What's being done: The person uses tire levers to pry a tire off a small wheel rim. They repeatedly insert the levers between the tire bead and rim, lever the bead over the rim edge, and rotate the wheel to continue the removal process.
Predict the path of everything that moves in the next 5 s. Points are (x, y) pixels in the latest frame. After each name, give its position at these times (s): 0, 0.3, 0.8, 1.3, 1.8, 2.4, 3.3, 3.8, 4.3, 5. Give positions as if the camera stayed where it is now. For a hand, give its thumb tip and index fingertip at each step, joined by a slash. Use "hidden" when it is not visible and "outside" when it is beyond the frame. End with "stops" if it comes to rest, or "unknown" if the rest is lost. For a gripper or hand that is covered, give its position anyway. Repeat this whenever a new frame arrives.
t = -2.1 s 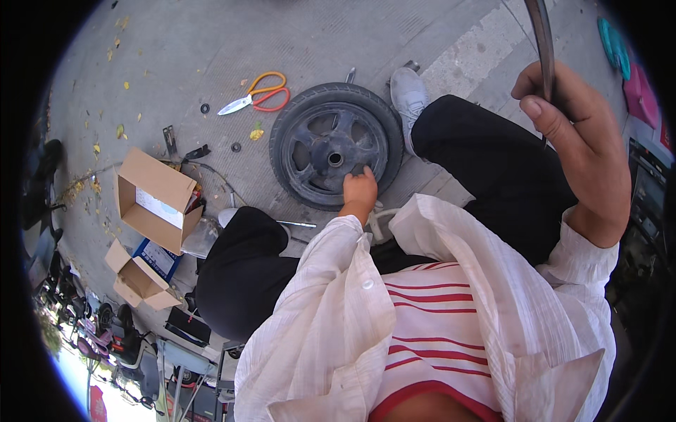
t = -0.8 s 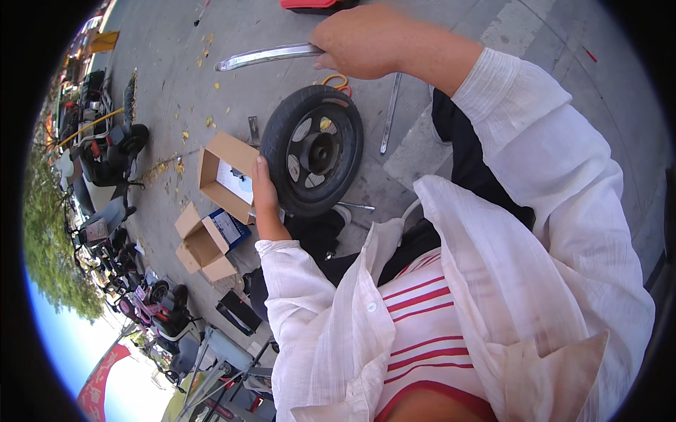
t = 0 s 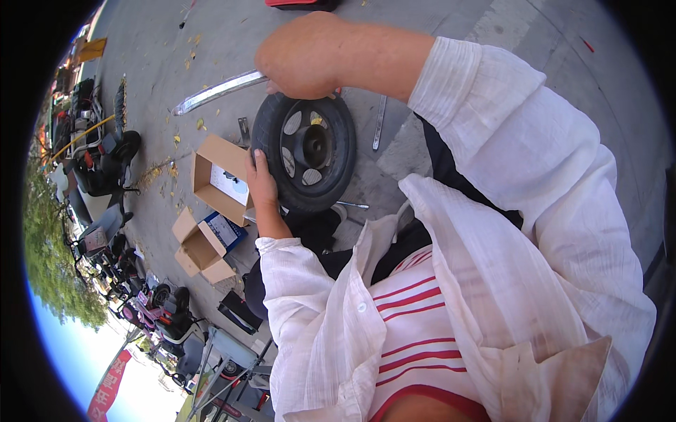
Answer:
long steel tire lever: (266, 75) (275, 71) (280, 70) (282, 71) (283, 72) (286, 73) (287, 73) stops
right hand: (302, 78)/(288, 80) (300, 81)/(296, 76) (300, 87)/(311, 72) (307, 79)/(302, 76) (315, 77)/(305, 76) (298, 83)/(310, 72) (300, 84)/(312, 74) (300, 85)/(310, 75) (302, 86)/(313, 75) (303, 88)/(316, 76)

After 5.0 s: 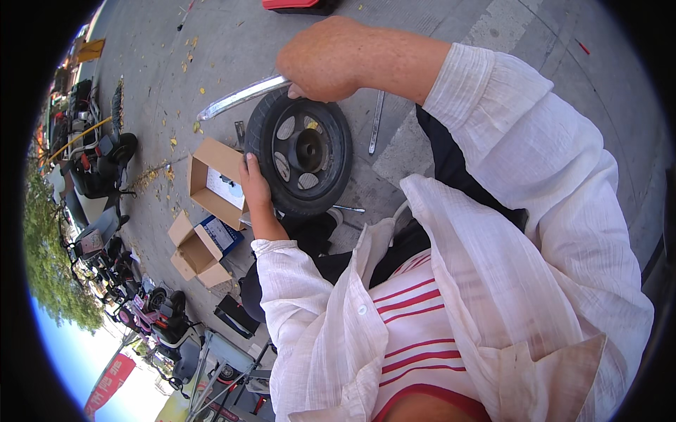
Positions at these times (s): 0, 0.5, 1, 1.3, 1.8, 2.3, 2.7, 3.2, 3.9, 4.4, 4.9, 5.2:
small wheel with black tire: (300, 152) (300, 153) (301, 155) (302, 153) (303, 157) (304, 162) (298, 155) (298, 160) (308, 170) (316, 176) (314, 180) (312, 187)
long steel tire lever: (287, 80) (287, 80) (303, 77) (326, 78) (318, 83) (311, 94) (319, 115) (348, 114) (366, 143) (357, 131) (364, 129) (355, 114)
left hand: (247, 155)/(249, 152) (248, 154)/(249, 152) (281, 164)/(254, 153) (287, 168)/(258, 157) (289, 174)/(257, 163) (289, 171)/(261, 160) (290, 171)/(261, 160) (298, 166)/(270, 156) (302, 171)/(287, 170) (313, 184)/(294, 168) (290, 198)/(281, 185) (279, 192)/(274, 197)
right hand: (299, 92)/(312, 80) (301, 90)/(312, 81) (311, 89)/(306, 84) (324, 102)/(316, 99) (319, 119)/(313, 115) (310, 141)/(302, 135) (315, 135)/(317, 129) (348, 123)/(339, 114) (357, 155)/(357, 144) (355, 134)/(354, 132) (370, 126)/(371, 125) (361, 119)/(364, 118)

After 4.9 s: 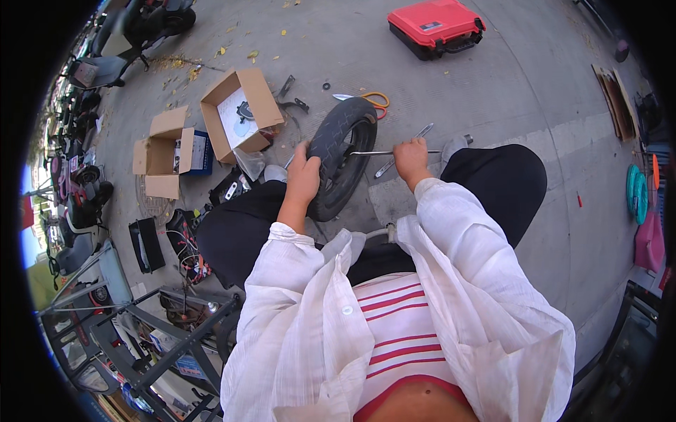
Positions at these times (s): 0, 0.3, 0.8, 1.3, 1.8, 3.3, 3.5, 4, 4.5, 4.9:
small wheel with black tire: (341, 157) (333, 162) (330, 162) (333, 163) (331, 164) (330, 159) (328, 160) (335, 159) (350, 134) (341, 137)
long steel tire lever: (393, 153) (397, 137) (389, 136) (407, 134) (389, 124) (369, 184) (370, 188) (405, 157) (417, 127) (410, 137)
left hand: (314, 156)/(310, 141) (309, 144)/(293, 147) (322, 154)/(294, 145) (323, 152)/(300, 142) (319, 153)/(298, 144) (321, 151)/(295, 140) (318, 153)/(292, 141) (325, 155)/(300, 140) (336, 159)/(314, 133) (317, 131)/(308, 126)
right hand: (399, 153)/(399, 154) (398, 144)/(400, 144) (390, 142)/(388, 135) (396, 139)/(388, 134) (373, 137)/(373, 137) (373, 190)/(374, 188) (375, 194)/(376, 193) (401, 143)/(399, 147) (415, 115)/(410, 119) (399, 125)/(395, 130)

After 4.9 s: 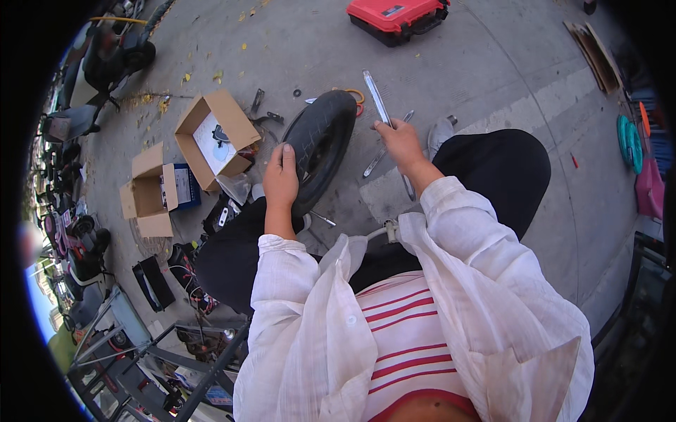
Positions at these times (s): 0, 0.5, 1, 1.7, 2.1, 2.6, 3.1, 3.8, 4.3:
small wheel with black tire: (319, 148) (326, 150) (355, 157) (352, 159) (350, 159) (340, 150) (302, 157) (311, 161) (320, 163)
long steel tire lever: (391, 133) (365, 147) (391, 146) (393, 144) (389, 147) (373, 152) (350, 153) (352, 169) (349, 163)
left hand: (292, 147)/(283, 142) (309, 153)/(306, 150) (337, 158)/(334, 155) (345, 158)/(345, 152) (347, 159)/(345, 155) (371, 174)/(322, 149) (295, 164)/(267, 153) (304, 191)/(270, 169) (311, 212)/(280, 177)
right hand: (377, 122)/(373, 129) (346, 129)/(349, 143) (378, 121)/(380, 137) (385, 116)/(381, 134) (377, 119)/(373, 136) (359, 124)/(351, 143) (348, 152)/(350, 161) (330, 188)/(336, 180) (330, 189)/(334, 176)

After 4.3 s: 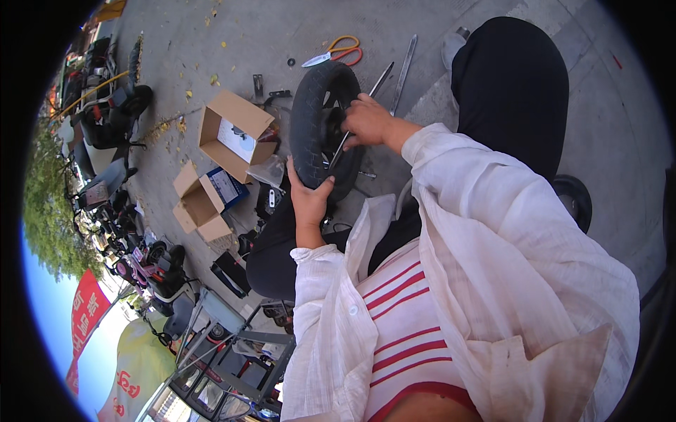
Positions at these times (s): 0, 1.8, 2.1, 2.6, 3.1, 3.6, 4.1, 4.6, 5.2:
small wheel with black tire: (325, 129) (317, 106) (318, 105) (321, 103) (312, 100) (313, 110) (324, 111) stops
long steel tire lever: (359, 116) (350, 175) (319, 180) (292, 187) (305, 158) (402, 80) (366, 110) (340, 121) hidden
left hand: (332, 180)/(293, 156) (323, 138)/(296, 130) (328, 132)/(304, 127) (325, 125)/(304, 121) (306, 128)/(288, 123) (309, 150)/(294, 138) (333, 156)/(302, 135) (326, 159)/(298, 139) (326, 156)/(304, 138)
right hand: (348, 149)/(349, 134) (339, 177)/(332, 162) (299, 188)/(303, 171) (272, 209)/(281, 191) (299, 184)/(290, 143) (408, 89)/(408, 87) (368, 124)/(368, 119) (356, 122)/(354, 117) (358, 113)/(358, 110)

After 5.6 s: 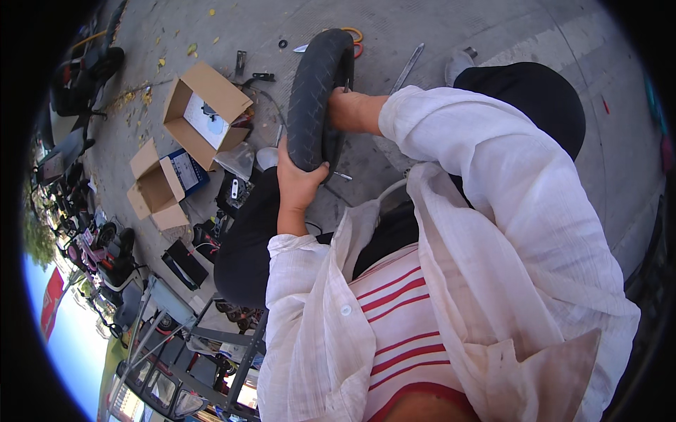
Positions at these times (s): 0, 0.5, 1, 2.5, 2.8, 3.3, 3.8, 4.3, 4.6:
small wheel with black tire: (320, 101) (318, 103) (295, 108) (309, 99) (308, 101) (320, 101) stops
long steel tire lever: hidden hidden (372, 113) (383, 109) (396, 95) (377, 106) hidden hidden hidden
left hand: (325, 164)/(291, 135) (326, 165)/(287, 137) (294, 161)/(266, 133) (310, 115)/(280, 112) (295, 122)/(274, 118) (324, 134)/(294, 122) (319, 144)/(284, 126) (320, 146)/(285, 130) (325, 153)/(287, 134)
right hand: (346, 117)/(345, 112) (347, 117)/(345, 113) (373, 120)/(382, 115) (385, 113)/(388, 95) (391, 105)/(398, 101) (380, 112)/(382, 113) (349, 115)/(351, 113) (341, 109)/(340, 107) (344, 110)/(342, 108)

